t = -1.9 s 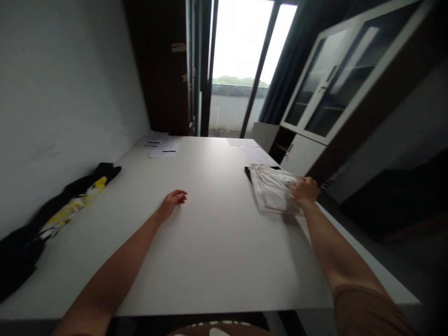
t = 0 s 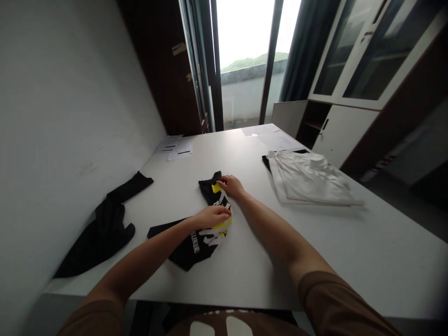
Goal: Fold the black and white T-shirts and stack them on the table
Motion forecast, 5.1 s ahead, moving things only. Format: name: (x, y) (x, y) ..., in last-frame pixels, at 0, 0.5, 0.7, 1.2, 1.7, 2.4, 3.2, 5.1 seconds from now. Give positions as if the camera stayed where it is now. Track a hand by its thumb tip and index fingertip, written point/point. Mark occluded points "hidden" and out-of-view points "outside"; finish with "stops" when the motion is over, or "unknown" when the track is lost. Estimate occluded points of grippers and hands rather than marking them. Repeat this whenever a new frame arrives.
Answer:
black T-shirt with yellow and white print: (203, 231) (207, 226) (202, 226) (198, 229) (194, 234) (195, 234) (195, 229) (188, 227)
right hand: (219, 181)/(221, 183) (220, 176)/(221, 181) (215, 177)/(216, 181) (215, 182)/(215, 183) (214, 185)/(211, 182) (213, 186)/(214, 185) (225, 176)/(227, 177) (203, 185)/(201, 185)

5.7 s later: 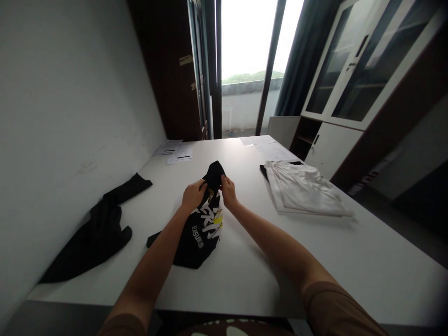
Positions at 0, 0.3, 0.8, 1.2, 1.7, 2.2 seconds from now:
black T-shirt with yellow and white print: (202, 222) (206, 219) (218, 206) (211, 201) (201, 210) (206, 204)
left hand: (206, 185)/(207, 187) (206, 193)/(204, 195) (195, 180)/(198, 182) (155, 151)/(172, 154) (163, 128)/(184, 145) (176, 158)/(168, 160)
right hand: (223, 175)/(217, 180) (228, 169)/(221, 174) (239, 158)/(232, 165) (222, 165)/(214, 166) (203, 199)/(195, 183) (220, 177)/(231, 182)

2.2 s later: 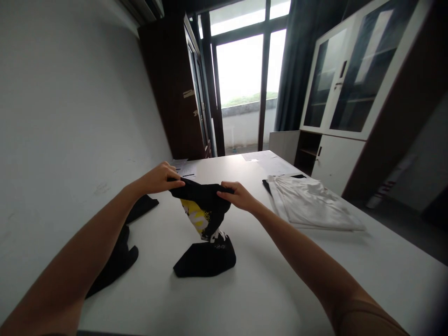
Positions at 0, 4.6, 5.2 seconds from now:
black T-shirt with yellow and white print: (206, 219) (218, 269) (219, 256)
left hand: (180, 178)/(173, 180) (194, 200)/(192, 201) (209, 205)/(204, 198)
right hand: (218, 193)/(229, 198) (237, 198)/(237, 193) (222, 201)/(224, 195)

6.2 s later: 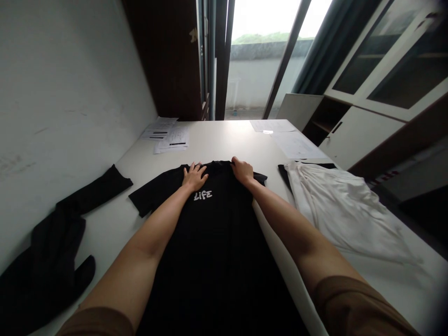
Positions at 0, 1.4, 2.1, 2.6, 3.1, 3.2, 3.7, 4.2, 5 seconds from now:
black T-shirt with yellow and white print: (214, 238) (205, 239) (207, 224) (208, 226) (205, 230) (205, 228) (200, 234) (199, 235) (205, 238)
left hand: (207, 174)/(206, 166) (174, 169)/(172, 169) (176, 165)/(172, 157) (169, 198)/(163, 187) (156, 215)/(152, 207) (161, 221)/(154, 215) (146, 242)/(145, 229) (129, 243)/(140, 229) (203, 294)/(212, 271)
right hand: (232, 164)/(233, 162) (263, 181)/(263, 178) (267, 171)/(267, 169) (265, 176)/(270, 168) (251, 206)/(252, 195) (249, 208)/(251, 199) (244, 223)/(242, 212) stops

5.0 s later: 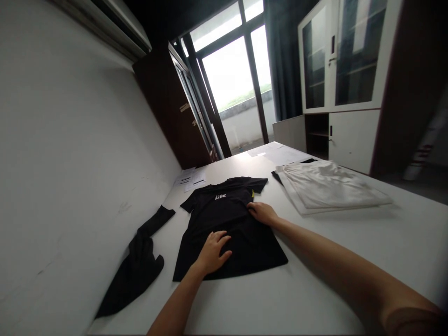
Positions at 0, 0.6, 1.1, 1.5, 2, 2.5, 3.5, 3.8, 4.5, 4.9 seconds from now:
black T-shirt with yellow and white print: (225, 224) (224, 228) (227, 237) (230, 239) (232, 241) (231, 238) (232, 238) (235, 239) (234, 237) (234, 236)
left hand: (230, 253)/(232, 238) (272, 261)/(270, 259) (280, 269)/(280, 269) (289, 281)/(289, 275) (302, 294)/(301, 273) (285, 275)/(303, 264) (293, 281)/(293, 280) (314, 295)/(297, 256) (295, 279)/(301, 257) (281, 273)/(290, 249)
right hand: (251, 211)/(247, 208) (252, 209)/(249, 207) (251, 208)/(252, 201) (257, 202)/(258, 194) (258, 194)/(262, 189) (262, 189)/(262, 186) (264, 187)/(264, 184) (267, 182)/(271, 178) (265, 183)/(266, 181) (256, 177)/(255, 172)

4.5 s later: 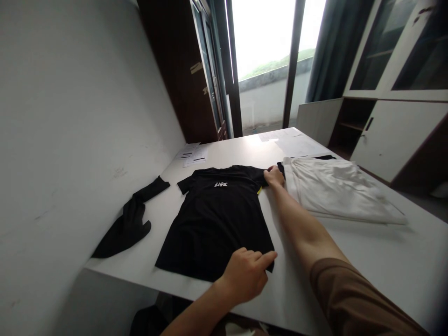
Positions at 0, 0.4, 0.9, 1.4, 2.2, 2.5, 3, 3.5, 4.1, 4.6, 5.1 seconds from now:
black T-shirt with yellow and white print: (219, 219) (219, 219) (216, 220) (211, 221) (208, 223) (207, 224) (207, 222) (208, 223) (209, 224) (210, 224) (217, 220)
left hand: (264, 274)/(277, 256) (252, 265)/(268, 246) (254, 256)/(249, 256) (222, 252)/(232, 249) (214, 255)/(225, 254) (206, 256)/(216, 255) (213, 252)/(210, 233) (227, 270)/(230, 243) (173, 245)/(166, 238) (166, 233)/(164, 228) (214, 246)/(223, 240)
right hand: (267, 172)/(268, 171) (259, 165)/(259, 159) (243, 167)/(240, 164) (238, 168)/(234, 164) (225, 168)/(221, 168) (217, 182)/(214, 180) (220, 180)/(222, 177) (215, 187)/(217, 181) stops

